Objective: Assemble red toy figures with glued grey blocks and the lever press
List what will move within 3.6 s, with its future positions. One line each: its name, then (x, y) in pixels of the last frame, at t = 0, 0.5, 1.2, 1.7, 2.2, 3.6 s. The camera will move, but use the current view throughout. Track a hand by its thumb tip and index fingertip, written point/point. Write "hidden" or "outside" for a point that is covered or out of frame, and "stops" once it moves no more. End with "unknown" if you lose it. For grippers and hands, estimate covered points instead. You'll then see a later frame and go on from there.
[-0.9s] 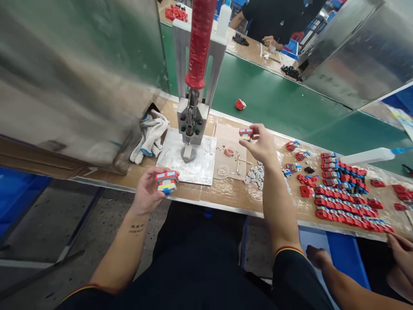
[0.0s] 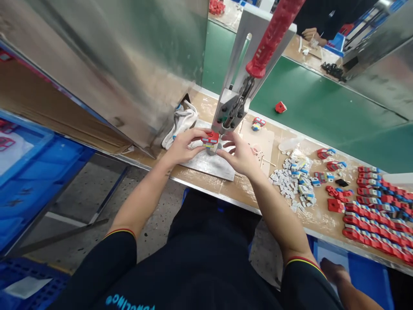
press lever with red handle: (274, 36) (274, 36) (274, 36) (257, 90) (239, 146) (225, 148)
left hand: (209, 151)/(208, 140) (216, 149)/(217, 137) (215, 149)/(214, 136) (213, 148)/(216, 136) stops
right hand: (211, 152)/(218, 137) (214, 145)/(217, 133) (260, 131)/(260, 122) unknown

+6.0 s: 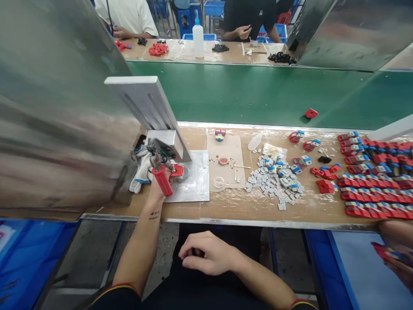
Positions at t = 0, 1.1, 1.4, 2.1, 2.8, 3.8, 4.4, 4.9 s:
red toy robot chest: (220, 132) (219, 130) (221, 201) (224, 243) (219, 239) (212, 235) (210, 233) (223, 236)
grey, yellow and blue waist block: (219, 137) (221, 137) (222, 215) (225, 258) (221, 255) (213, 253) (210, 250) (223, 252)
right hand: (178, 266)/(178, 260) (221, 140)/(216, 130) (222, 215)/(221, 190) (228, 278)/(227, 230) (224, 275)/(224, 228) (200, 269)/(214, 221) (198, 254)/(210, 216) (206, 273)/(218, 223)

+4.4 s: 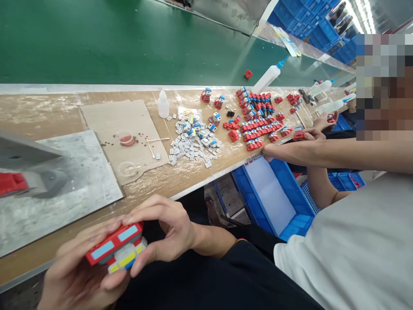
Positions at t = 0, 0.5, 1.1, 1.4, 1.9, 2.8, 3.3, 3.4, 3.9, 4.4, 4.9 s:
red toy robot chest: (115, 243) (121, 240) (115, 250) (123, 250) (127, 246) (125, 236) (120, 244) (86, 250) (72, 243) (73, 237) (84, 226)
grey, yellow and blue waist block: (127, 258) (132, 255) (114, 273) (121, 274) (125, 272) (139, 237) (148, 228) (173, 205) (185, 177) (185, 171) (170, 169)
left hand: (140, 257)/(114, 232) (131, 267)/(100, 234) (128, 292)/(104, 241) (147, 293)/(106, 242) (148, 286)/(110, 243) (161, 245)/(109, 248) (100, 257)/(128, 226) (57, 260)/(102, 230) (18, 243)/(82, 224) (87, 244)/(80, 223) (98, 237)/(87, 220)
right hand: (105, 278)/(117, 219) (113, 297)/(121, 224) (128, 285)/(115, 234) (136, 296)/(122, 234) (138, 296)/(126, 233) (141, 223)/(132, 224) (151, 222)/(146, 220) (174, 201)/(162, 203) (180, 182)/(184, 174) (181, 174)/(189, 178) (171, 174)/(178, 178)

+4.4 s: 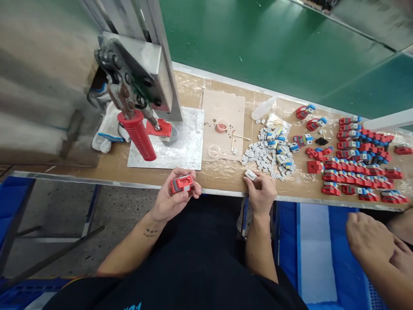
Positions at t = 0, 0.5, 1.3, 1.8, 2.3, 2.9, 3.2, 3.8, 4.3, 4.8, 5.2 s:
red toy robot chest: (182, 184) (191, 181) (186, 168) (186, 169) (184, 170) (193, 176) (194, 178) (193, 178) (193, 177) (187, 174) (186, 173)
thin wooden glue stick: (224, 154) (224, 154) (220, 150) (215, 148) (221, 150) (214, 182) (209, 180) (202, 174) (220, 183) (241, 166) (216, 150)
left hand: (188, 194)/(186, 177) (197, 195)/(193, 178) (193, 179)/(192, 162) (191, 179)/(192, 161) (193, 182)/(190, 163) (203, 190)/(195, 171) (205, 192)/(196, 172) (204, 192)/(196, 171) (203, 192)/(196, 171) (198, 185)/(189, 168) (197, 183)/(188, 167)
right hand: (246, 176)/(251, 184) (246, 173)/(249, 180) (220, 150)/(218, 154) (213, 147)/(211, 149) (224, 149)/(226, 150) (220, 174)/(219, 175) (218, 174)/(220, 175) (212, 175)/(217, 174) (268, 177)/(273, 180) (248, 161)/(252, 161) (220, 150)/(218, 154)

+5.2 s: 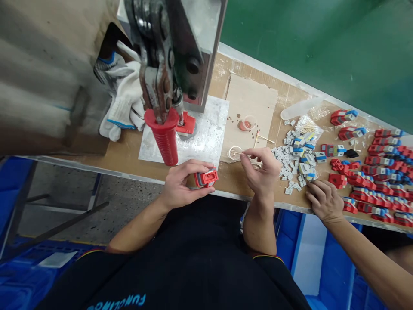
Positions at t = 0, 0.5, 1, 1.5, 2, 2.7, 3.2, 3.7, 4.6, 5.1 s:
thin wooden glue stick: (239, 153) (228, 184) (224, 187) (240, 155) (242, 155) (227, 187) (229, 185) (240, 155) (228, 181) (233, 172)
left hand: (216, 190)/(210, 173) (221, 196)/(218, 177) (220, 196)/(217, 178) (216, 192)/(212, 175) (218, 189)/(216, 175) (219, 191)/(219, 180) (218, 190)/(217, 179) (217, 187)/(214, 175) (219, 190)/(217, 175) (219, 190)/(217, 176)
right hand: (244, 153)/(242, 158) (240, 186)/(244, 190) (234, 189)/(237, 192) (244, 156)/(244, 160) (247, 154)/(246, 159) (236, 188)/(241, 193) (238, 185)/(243, 190) (245, 156)/(244, 161) (234, 186)/(241, 187) unknown

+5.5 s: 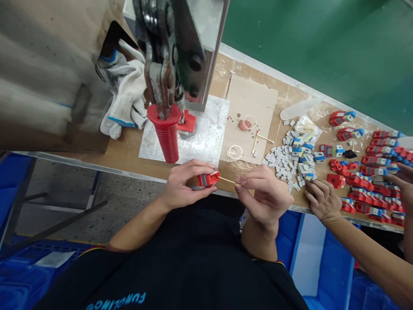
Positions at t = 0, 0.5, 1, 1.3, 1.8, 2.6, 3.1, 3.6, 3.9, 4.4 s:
red toy robot chest: (208, 179) (202, 174) (212, 173) (222, 179) (232, 187) (233, 191) (231, 206) (231, 210) (235, 220) (238, 223)
grey, yellow and blue waist block: hidden hidden (270, 176) (271, 183) (239, 206) (235, 207) (234, 223) (233, 227) (236, 238) (239, 244)
thin wooden glue stick: (236, 164) (240, 155) (247, 159) stops
left hand: (218, 187)/(216, 174) (209, 183)/(206, 170) (215, 184)/(212, 168) (227, 189)/(224, 174) (230, 214)/(235, 185) (233, 217)/(242, 199) (229, 229)/(243, 201) (228, 234)/(244, 209) (229, 241)/(249, 221) (233, 257)/(241, 211)

